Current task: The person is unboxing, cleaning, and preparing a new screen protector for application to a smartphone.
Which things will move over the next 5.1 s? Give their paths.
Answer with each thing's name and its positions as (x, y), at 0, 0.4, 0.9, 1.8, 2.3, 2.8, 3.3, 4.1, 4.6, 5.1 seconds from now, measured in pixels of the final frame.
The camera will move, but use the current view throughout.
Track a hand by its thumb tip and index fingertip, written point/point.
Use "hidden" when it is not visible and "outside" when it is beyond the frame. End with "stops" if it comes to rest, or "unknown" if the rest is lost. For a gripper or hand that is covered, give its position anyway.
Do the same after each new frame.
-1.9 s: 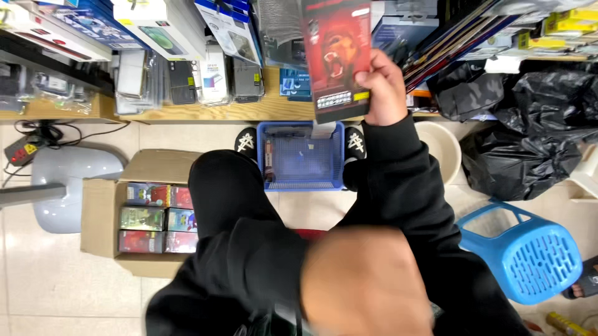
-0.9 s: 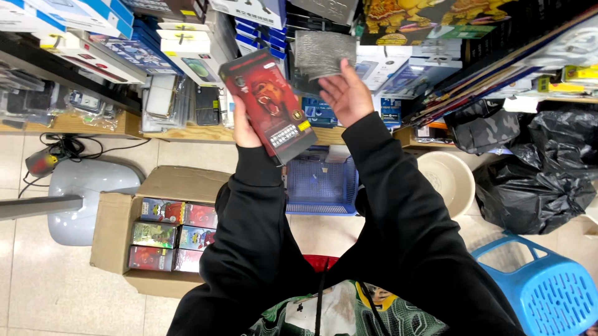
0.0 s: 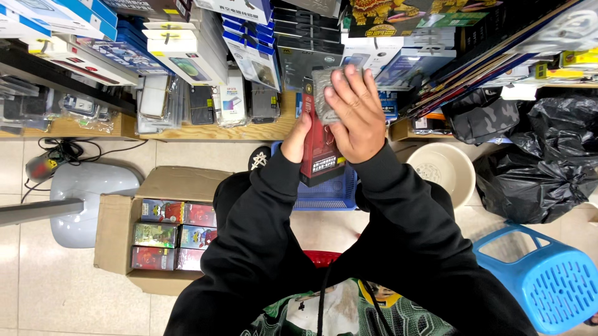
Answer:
red screen protector box: (320, 140) (303, 106) (262, 97) (279, 106) (251, 97) (326, 143) (273, 115) (317, 135) (266, 110) (329, 125)
gray cleaning cloth: (329, 93) (300, 136) (323, 132) (290, 152) (319, 149) (353, 100) (301, 169) (348, 113) (321, 152) (362, 113)
left hand: (314, 111)/(334, 92) (275, 100)/(313, 87) (233, 91)/(263, 68) (248, 110)/(287, 91) (210, 91)/(256, 73) (306, 111)/(315, 95) (248, 100)/(268, 88) (295, 123)/(295, 101) (239, 99)/(233, 79) (321, 127)/(310, 103)
right hand: (327, 115)/(321, 92) (293, 167)/(280, 145) (339, 134)/(335, 139) (278, 189)/(268, 155) (333, 146)/(317, 132) (358, 123)/(360, 87) (311, 187)/(296, 160) (347, 137)/(350, 103) (330, 155)/(323, 132) (374, 111)/(365, 97)

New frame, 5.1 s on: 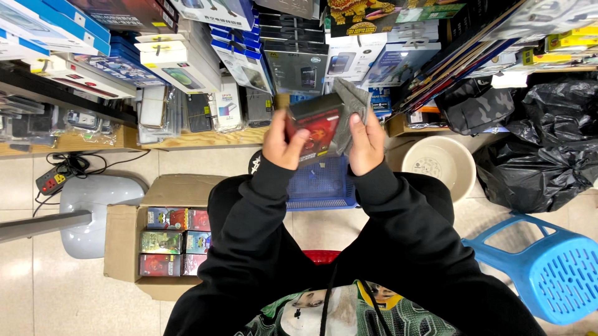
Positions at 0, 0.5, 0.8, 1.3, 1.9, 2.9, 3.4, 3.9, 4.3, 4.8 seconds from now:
red screen protector box: (316, 126) (310, 139) (317, 140) (321, 142) (309, 130) (297, 114) (270, 115) (307, 145) (269, 114) (318, 139)
gray cleaning cloth: (348, 112) (327, 133) (339, 121) (341, 119) (334, 114) (297, 152) (315, 158) (312, 126) (285, 166) (334, 111)
left hand: (308, 128)/(297, 105) (322, 137)/(318, 124) (323, 138)/(320, 121) (327, 142)/(322, 126) (284, 115)/(292, 107) (263, 108)/(312, 106) (243, 97)/(273, 88) (297, 115)/(319, 108) (238, 103)/(264, 88) (306, 121)/(304, 88)
right hand: (357, 110)/(348, 96) (326, 149)/(319, 128) (345, 137)/(337, 109) (351, 136)/(338, 111) (327, 121)/(327, 105) (292, 180)/(277, 159) (326, 156)/(317, 141) (313, 151)/(301, 127) (287, 187)/(272, 171) (344, 130)/(336, 105)

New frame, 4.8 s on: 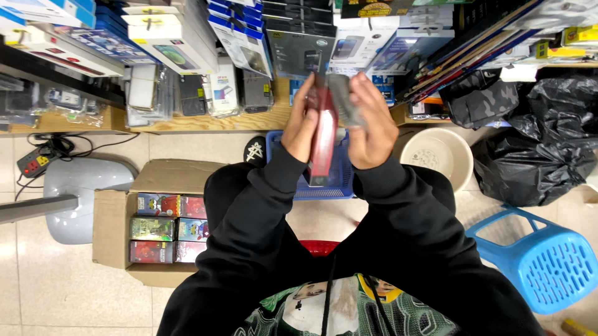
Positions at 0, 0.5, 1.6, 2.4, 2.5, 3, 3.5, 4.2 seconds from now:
red screen protector box: (322, 129) (298, 107) (304, 100) (255, 97) (254, 100) (320, 141) (268, 89) (327, 134)
gray cleaning cloth: (344, 101) (293, 160) (304, 126) (286, 174) (312, 173) (333, 89) (291, 148) (362, 88)
left hand: (311, 109)/(309, 73) (280, 99)/(281, 66) (293, 98)/(279, 67) (245, 85)/(250, 67) (235, 83)/(266, 81) (306, 107)/(325, 92) (230, 85)/(281, 67) (308, 106)/(319, 90)
right hand: (354, 121)/(345, 94) (297, 180)/(286, 159) (306, 148)/(304, 125) (305, 188)/(290, 169) (333, 159)/(320, 153) (321, 115)/(321, 94) (287, 169)/(275, 167) (361, 111)/(366, 82)

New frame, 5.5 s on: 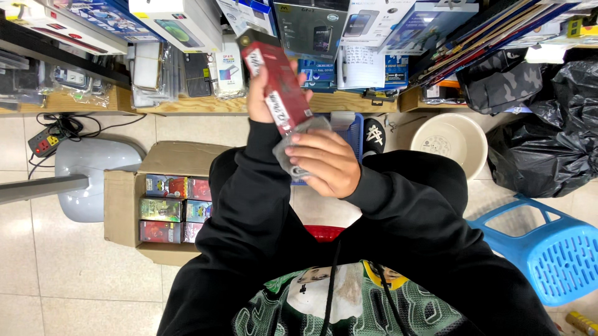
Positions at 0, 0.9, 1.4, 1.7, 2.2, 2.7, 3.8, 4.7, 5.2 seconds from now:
red screen protector box: (277, 84) (314, 137) (278, 69) (275, 72) (326, 139) (258, 72) (272, 81) (234, 74) (265, 86)
gray cleaning cloth: (299, 147) (333, 83) (299, 133) (313, 129) (351, 79) (293, 136) (312, 94) (304, 119) (334, 78)
left hand: (264, 68)/(282, 55) (319, 96)/(330, 73) (236, 60)/(293, 43) (242, 58)/(261, 39) (309, 98)/(332, 72) (216, 71)/(264, 38) (239, 74)/(255, 63) (203, 95)/(212, 63) (231, 104)/(223, 69)
right hand: (306, 173)/(295, 155) (307, 149)/(304, 101) (291, 160)/(276, 153) (331, 134)/(317, 124) (333, 116)/(331, 94) (295, 162)/(280, 149) (321, 101)/(309, 86) (315, 136)/(311, 115) (340, 85)/(336, 66)

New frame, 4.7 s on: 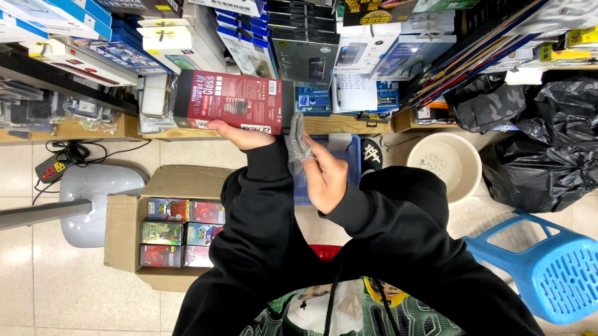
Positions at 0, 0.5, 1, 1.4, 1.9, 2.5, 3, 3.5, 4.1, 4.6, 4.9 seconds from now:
red screen protector box: (234, 102) (262, 111) (212, 107) (218, 97) (212, 94) (246, 100) (315, 118) (304, 105) (328, 120) (320, 121) (328, 125)
gray cleaning cloth: (298, 140) (325, 103) (343, 108) (318, 133) (304, 64) (303, 26) stops
left hand: (205, 120)/(214, 92) (231, 128)/(224, 97) (172, 119)/(177, 94) (176, 101)/(192, 75) (175, 99)/(192, 75) (215, 95)/(243, 70) (295, 112)/(297, 79) (331, 128)/(285, 79) (325, 141)/(332, 93) (314, 141)/(332, 97) (320, 143)/(335, 99)
right hand: (309, 155)/(304, 137) (330, 109)/(327, 92) (336, 99)/(350, 91) (315, 117)/(327, 115) (311, 51)/(314, 48) (309, 37)/(314, 47) (321, 133)/(319, 113) (327, 132)/(327, 111) (348, 124)/(342, 98) (345, 130)/(337, 96) (360, 127)/(344, 95)

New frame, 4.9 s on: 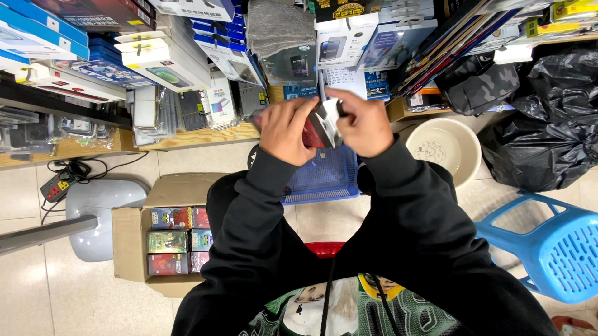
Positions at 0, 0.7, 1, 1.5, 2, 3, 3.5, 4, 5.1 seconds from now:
red screen protector box: (313, 124) (312, 116) (310, 111) (299, 107) (304, 101) (305, 113) (315, 128) (315, 108) (221, 84)
stack of white screen protector sleeves: hidden (315, 117) (307, 113) (298, 107) (308, 103) hidden hidden hidden (370, 67)
left hand: (308, 142)/(316, 98) (320, 144)/(307, 101) (315, 140)/(291, 83) (309, 126)/(267, 81) (320, 124)/(264, 82) (313, 131)/(301, 110) (293, 140)/(296, 94) (305, 120)/(285, 87) (164, 102)/(179, 85)
right hand: (344, 123)/(324, 93) (327, 125)/(326, 121) (321, 128)/(329, 129) (320, 123)/(316, 111) (319, 124)/(330, 109) (313, 114)/(319, 108) (338, 92)/(338, 95) (357, 78)/(320, 79) (392, 65)/(390, 54)

